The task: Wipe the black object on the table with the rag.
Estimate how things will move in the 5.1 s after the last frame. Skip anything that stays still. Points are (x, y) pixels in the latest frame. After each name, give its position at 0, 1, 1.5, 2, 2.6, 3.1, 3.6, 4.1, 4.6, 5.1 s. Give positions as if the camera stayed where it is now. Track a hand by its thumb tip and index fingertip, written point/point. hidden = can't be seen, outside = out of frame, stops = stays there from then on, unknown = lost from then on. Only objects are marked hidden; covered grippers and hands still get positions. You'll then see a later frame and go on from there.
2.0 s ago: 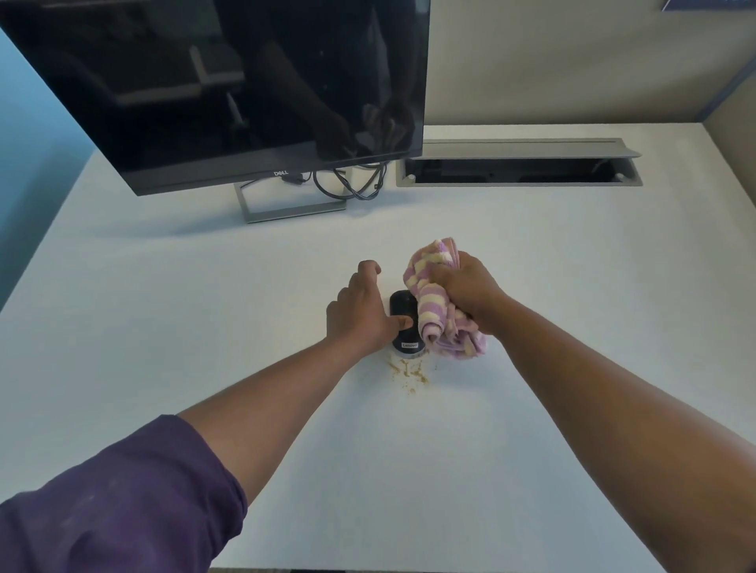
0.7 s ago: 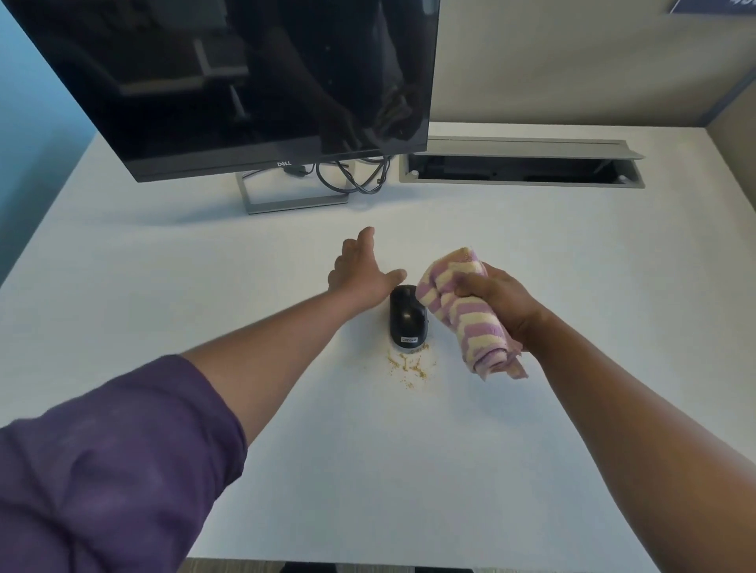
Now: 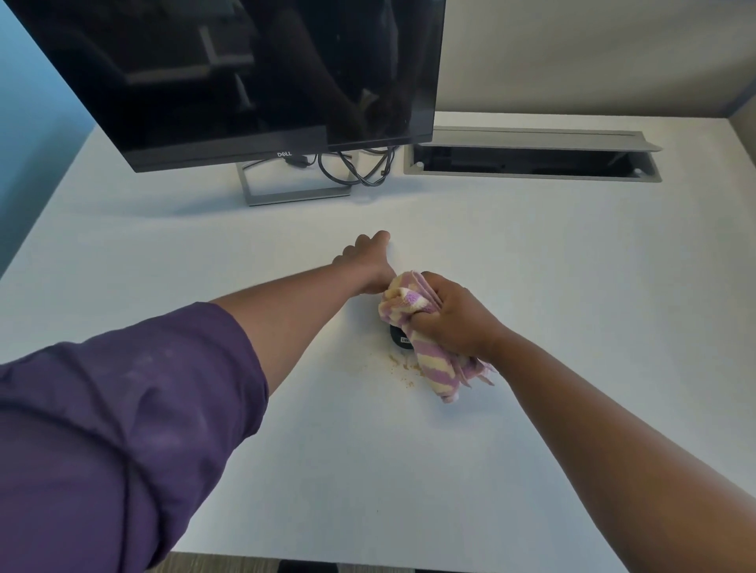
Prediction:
pink and yellow striped rag: (430, 336) (467, 364) (446, 339) (448, 323) (419, 311) (425, 297) (422, 312) (425, 324) (453, 342) (447, 348)
left hand: (393, 281)/(383, 239) (416, 297)/(387, 234) (410, 303)/(389, 253) (407, 306)/(384, 256) (411, 304)/(373, 242) (410, 306)/(365, 232) (407, 300)/(363, 234) (406, 304)/(363, 235) (406, 306)/(371, 253) (409, 317)/(403, 281)
right hand: (409, 317)/(401, 303) (439, 341)/(433, 334) (433, 310)/(425, 293) (444, 292)/(434, 278) (397, 282)/(399, 274) (402, 269)/(406, 265) (403, 285)/(405, 276) (418, 295)/(420, 283) (448, 311)/(448, 303) (444, 313)/(445, 299)

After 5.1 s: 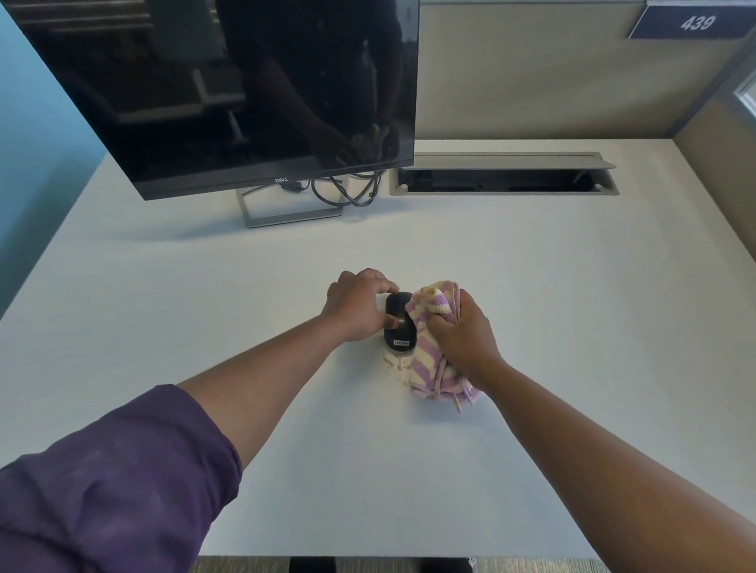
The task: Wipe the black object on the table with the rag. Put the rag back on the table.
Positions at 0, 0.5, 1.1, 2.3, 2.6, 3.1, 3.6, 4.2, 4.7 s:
pink and yellow striped rag: (436, 346) (427, 342) (458, 322) (437, 320) (445, 315) (457, 320) (471, 282) (483, 255) (517, 244)
left hand: (400, 321)/(394, 289) (400, 323)/(389, 288) (399, 330)/(388, 289) (403, 346)/(388, 295) (403, 345)/(388, 295) (405, 345)/(386, 292) (471, 232)/(466, 266) (473, 208)/(491, 225) (508, 185)/(504, 172)
right hand: (431, 314)/(432, 302) (408, 317)/(408, 305) (452, 302)/(439, 286) (427, 295)/(422, 287) (438, 289)/(434, 279) (446, 291)/(445, 283) (501, 229)/(468, 240) (523, 219)/(502, 234) (544, 195)/(540, 188)

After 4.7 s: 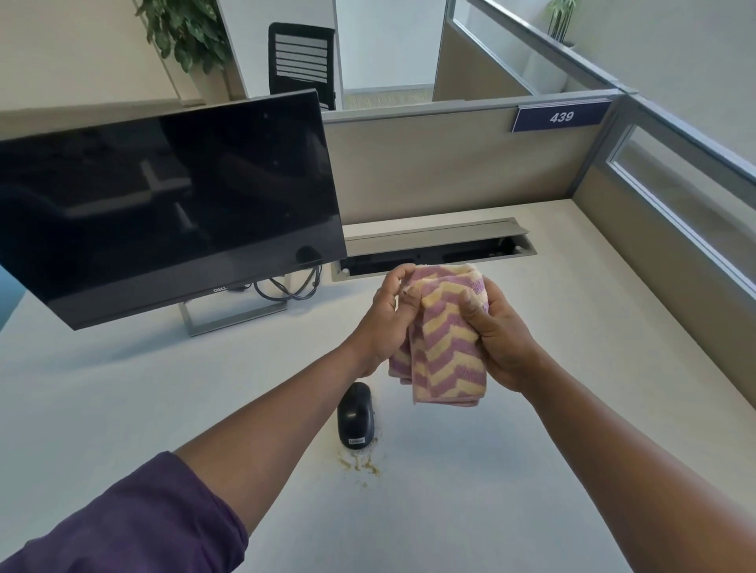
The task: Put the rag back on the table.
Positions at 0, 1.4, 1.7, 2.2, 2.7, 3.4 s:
pink and yellow striped rag: (443, 336) (452, 332) (439, 320) (434, 313) (432, 315) (428, 322)
left hand: (424, 286)/(421, 270) (448, 301)/(445, 295) (439, 283)/(427, 283) (427, 296)/(408, 263) (432, 296)/(422, 267) (424, 303)/(417, 277)
right hand: (455, 292)/(456, 279) (454, 284)/(470, 264) (452, 292)/(463, 272) (441, 289)/(439, 277) (433, 284)/(429, 269) (426, 297)/(427, 277)

